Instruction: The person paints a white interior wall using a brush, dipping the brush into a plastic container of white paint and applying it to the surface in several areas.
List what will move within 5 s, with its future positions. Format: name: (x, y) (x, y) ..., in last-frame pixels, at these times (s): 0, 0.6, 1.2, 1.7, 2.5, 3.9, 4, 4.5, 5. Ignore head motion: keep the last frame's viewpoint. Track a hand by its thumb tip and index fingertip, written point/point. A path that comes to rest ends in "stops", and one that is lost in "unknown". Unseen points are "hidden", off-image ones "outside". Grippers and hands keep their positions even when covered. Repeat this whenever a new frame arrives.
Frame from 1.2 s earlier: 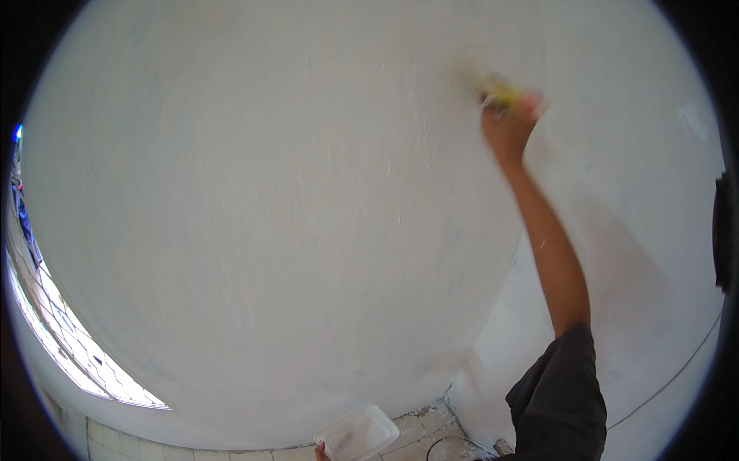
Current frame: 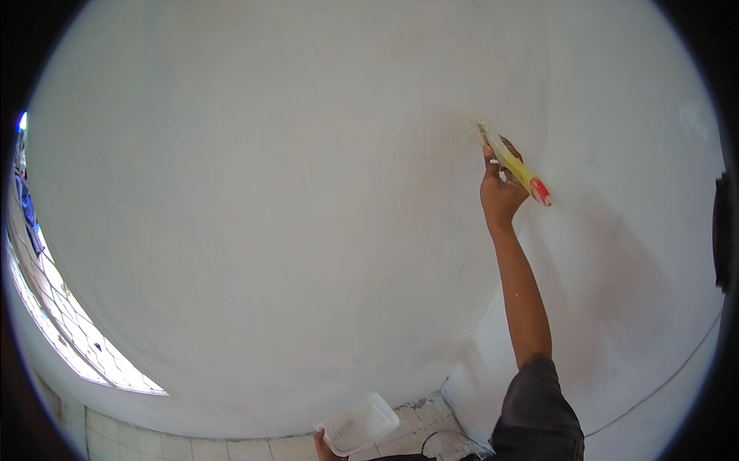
yellow-handled paintbrush: (508, 160) (465, 253) (430, 310) (389, 380) (408, 354) (416, 437) (420, 432) (412, 438) (406, 439)
clear plastic paint container: (358, 424) (349, 430) (353, 430) (351, 433) (361, 438) (392, 432) (392, 433) (390, 435) (386, 436)
left hand: (320, 429)/(341, 421) (311, 437)/(328, 424) (342, 444)/(337, 428) (318, 444)/(335, 429) (322, 445)/(341, 432) (355, 436)/(373, 426) stops
right hand: (475, 169)/(478, 153) (455, 253)/(453, 237) (427, 318)/(421, 307) (393, 370)/(387, 362) (410, 359)/(400, 347) (422, 441)/(410, 426) (424, 440)/(410, 426) (418, 445)/(404, 431) (407, 442)/(398, 427)

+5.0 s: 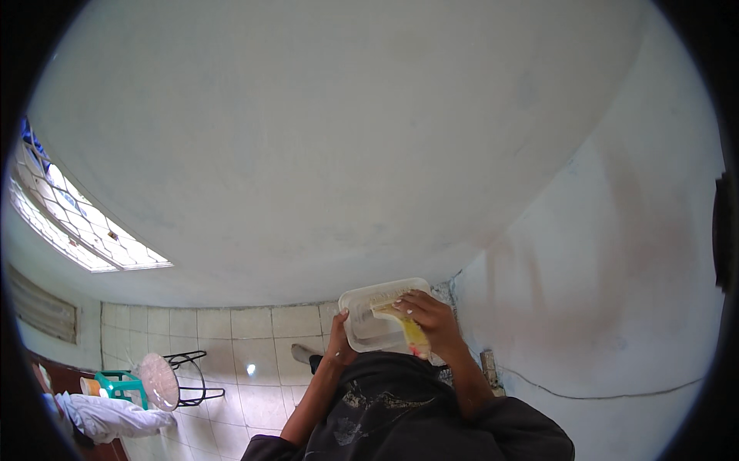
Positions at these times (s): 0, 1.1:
yellow-handled paintbrush: (404, 323) (423, 285)
left hand: (345, 309)/(369, 302) (337, 302)/(358, 292)
right hand: (404, 327)/(399, 307) (411, 294)/(416, 284)

